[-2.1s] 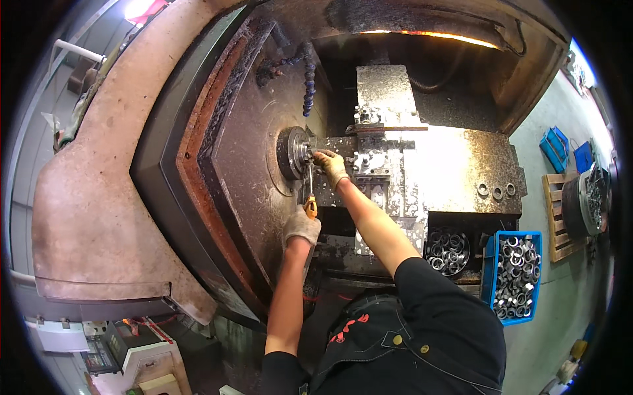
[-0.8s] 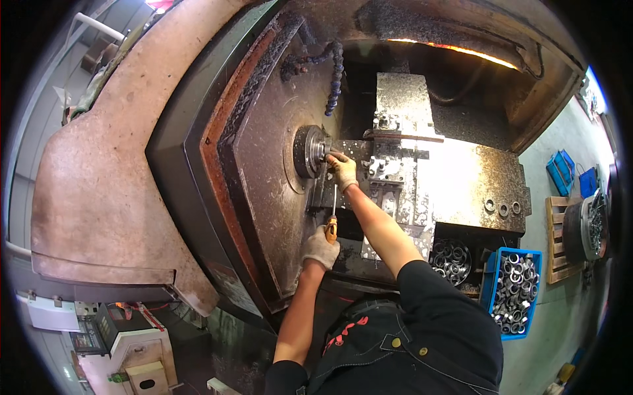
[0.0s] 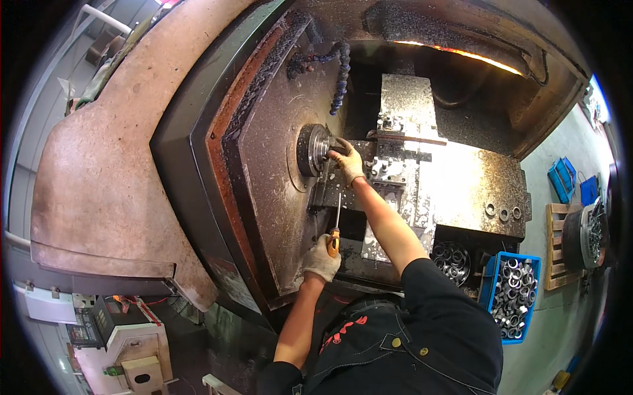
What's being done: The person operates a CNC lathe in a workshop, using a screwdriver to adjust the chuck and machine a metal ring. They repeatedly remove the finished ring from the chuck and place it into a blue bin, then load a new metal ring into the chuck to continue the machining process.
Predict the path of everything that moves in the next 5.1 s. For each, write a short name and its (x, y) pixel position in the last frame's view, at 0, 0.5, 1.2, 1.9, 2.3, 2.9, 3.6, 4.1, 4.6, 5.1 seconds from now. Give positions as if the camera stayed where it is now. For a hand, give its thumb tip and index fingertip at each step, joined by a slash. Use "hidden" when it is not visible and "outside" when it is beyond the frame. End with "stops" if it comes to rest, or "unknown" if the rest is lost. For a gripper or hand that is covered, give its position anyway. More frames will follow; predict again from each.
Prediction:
screwdriver with orange handle: (336, 229) (275, 333) (186, 299) (183, 303) (186, 293) (190, 288) (310, 339) outside outside outside
dark sliding lathe door with amber grid window: (192, 173) (192, 173) (192, 173) (192, 173) (192, 173) (193, 284) (279, 315) (345, 299) (345, 299) hidden
metal ring: hidden hidden hidden (340, 149) (319, 208) (290, 318) (358, 334) outside outside outside
left hand: (334, 252)/(328, 238) (293, 332)/(284, 318) (188, 306)/(170, 288) (188, 310)/(173, 287) (194, 298)/(178, 286) (201, 300)/(189, 288) (315, 352)/(316, 347) outside outside outside
right hand: (331, 150)/(333, 143) (329, 152)/(331, 147) (336, 148)/(338, 139) (330, 154)/(333, 145) (323, 212)/(322, 201) (280, 330)/(277, 313) (350, 343)/(356, 323) outside outside outside

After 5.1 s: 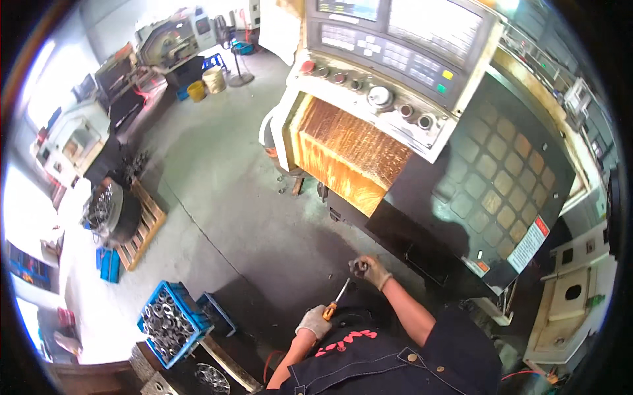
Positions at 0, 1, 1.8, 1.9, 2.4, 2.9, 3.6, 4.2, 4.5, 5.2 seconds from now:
screwdriver with orange handle: (335, 301) (326, 301) (321, 294) (316, 299) (312, 283) (308, 287) (303, 290) (327, 293) (389, 274) (412, 243)
gray sliding lathe door with pale grid window: (485, 188) (485, 188) (485, 188) (486, 178) (475, 176) (453, 153) (459, 146) (433, 135) (451, 99) (451, 99)
metal ring: (360, 267) hidden hidden hidden hidden hidden hidden hidden (430, 222) (442, 247)
left hand: (329, 319)/(326, 312) (325, 316)/(321, 310) (317, 310)/(313, 305) (312, 314)/(308, 310) (309, 297)/(306, 291) (305, 304)/(301, 296) (303, 308)/(298, 301) (329, 312)/(326, 301) (390, 280)/(389, 271) (406, 259)/(406, 247)
right hand: (360, 261)/(358, 267) (482, 296)/(478, 294) (505, 277)/(500, 267) (504, 278)/(500, 268) (491, 267)/(486, 260) (463, 241)/(448, 244) (455, 233)/(444, 238) (437, 219)/(421, 214) (441, 224)/(426, 221) (454, 242)/(445, 238)

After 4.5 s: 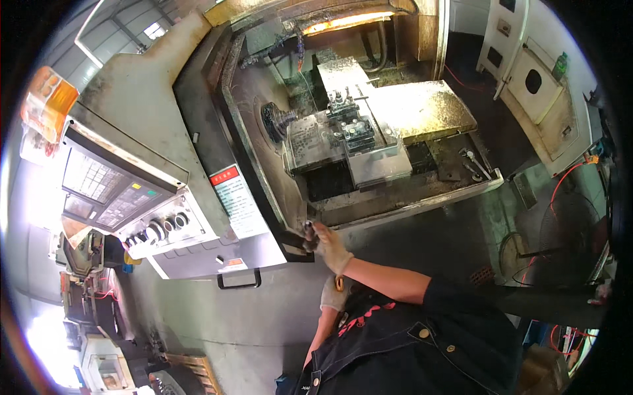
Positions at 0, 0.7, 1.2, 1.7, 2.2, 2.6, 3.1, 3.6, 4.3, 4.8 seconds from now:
screwdriver with orange handle: (339, 281) (332, 243) (326, 219) (304, 160) (305, 147) (307, 150) (319, 229) (204, 266) (198, 261) (194, 251)
metal ring: (310, 233) (349, 223) (316, 124) (305, 112) (308, 114) (302, 111) (297, 113) (298, 117) (295, 119) (297, 114)
metal ring: (293, 116) (293, 116) (293, 116) (293, 116) (313, 109) hidden hidden hidden (302, 112) (307, 122)
left hand: (344, 286)/(338, 280) (338, 260)/(330, 250) (333, 236)/(324, 228) (311, 177)/(304, 179) (310, 161)/(301, 162) (311, 165)/(303, 164) (331, 235)/(323, 228) (208, 273)/(198, 258) (200, 268)/(197, 252) (202, 266)/(190, 243)
right hand: (319, 224)/(309, 233) (361, 208)/(351, 211) (312, 129)/(314, 129) (296, 120)/(301, 119) (305, 119)/(304, 120) (302, 120)/(302, 117) (297, 127)/(298, 117) (300, 116)/(304, 119) (299, 121)/(301, 121) (302, 134)/(303, 133)

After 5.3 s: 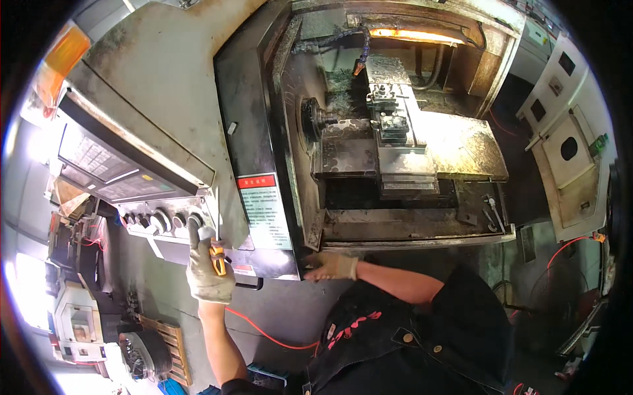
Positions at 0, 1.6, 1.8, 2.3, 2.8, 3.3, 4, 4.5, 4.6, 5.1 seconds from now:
screwdriver with orange handle: (218, 241) (335, 386) (335, 390) (347, 390) (368, 393) (381, 377) (365, 394) outside outside (406, 360)
gray sliding lathe door with pale grid window: (254, 153) (365, 145) (365, 145) (365, 145) hidden hidden hidden hidden hidden hidden
metal ring: (311, 263) hidden hidden (272, 336) outside outside hidden hidden hidden hidden
left hand: (215, 257)/(210, 234) (349, 391)/(345, 390) (348, 393)/(344, 393) (355, 389)/(355, 390) (367, 389)/(372, 389) (371, 373)/(381, 371) (357, 386)/(364, 390) (353, 388)/(363, 393) (359, 387)/(369, 391) (395, 356)/(403, 355)
right hand: (306, 276)/(300, 263) (424, 274)/(423, 276) (403, 281)/(404, 282) (272, 341)/(267, 339) outside outside outside outside outside outside

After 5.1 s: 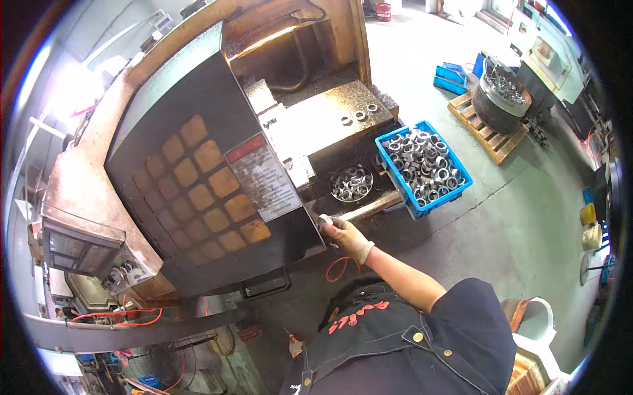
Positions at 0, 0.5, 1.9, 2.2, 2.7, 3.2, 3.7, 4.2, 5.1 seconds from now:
screwdriver with orange handle: (291, 336) (292, 318) (250, 231) (242, 208) (233, 175) (230, 204) (228, 197) stops
dark sliding lathe door with amber grid window: (208, 178) (206, 180) (131, 194) stops
metal ring: hidden hidden (213, 159) (213, 159) (213, 159) (213, 159) (217, 159) (225, 157) (227, 162)
metal ring: (325, 221) (322, 224) (290, 260) (284, 235) (264, 205) (231, 160) (221, 147) (225, 147) (220, 158)
left hand: (303, 339)/(296, 338) (300, 324)/(295, 323) (258, 248)/(253, 242) (250, 224)/(247, 220) (239, 190)/(237, 188) (239, 216)/(233, 211) (234, 212)/(230, 208) stops
right hand: (327, 224)/(320, 222) (320, 217)/(315, 216) (301, 255)/(299, 259) (292, 232)/(294, 241) (275, 205)/(274, 218) (227, 165)/(229, 166) (213, 156)/(220, 154) (222, 155)/(222, 153) (220, 158)/(219, 164)

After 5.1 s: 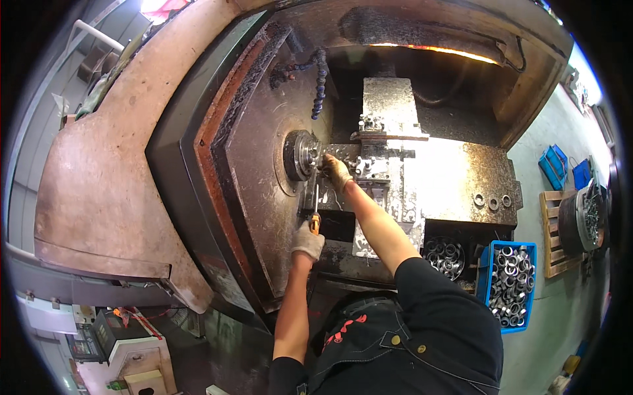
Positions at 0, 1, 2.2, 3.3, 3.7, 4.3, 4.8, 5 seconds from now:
screwdriver with orange handle: (315, 211) (320, 207) (234, 331) (176, 305) (182, 292) (211, 308) (306, 335) (331, 346)
dark sliding lathe door with amber grid window: (184, 178) (184, 178) (184, 178) (184, 178) (184, 178) (211, 245) (260, 329) (306, 363)
metal ring: (330, 163) hidden hidden hidden (311, 221) (288, 316) (361, 343) (395, 354)
metal ring: (326, 158) (322, 156) (325, 149) (318, 154) (312, 158) (312, 158) hidden hidden
left hand: (317, 233)/(313, 225) (319, 231)/(313, 224) (261, 346)/(254, 334) (175, 303)/(173, 295) (194, 301)/(175, 290) (223, 320)/(203, 300) (306, 347)/(309, 339) (325, 355)/(333, 350)
right hand: (324, 153)/(319, 159) (318, 156)/(319, 155) (324, 146)/(327, 147) (319, 154)/(322, 146) (313, 225)/(307, 220) (280, 323)/(283, 307) (350, 344)/(358, 322) (385, 350)/(394, 333)

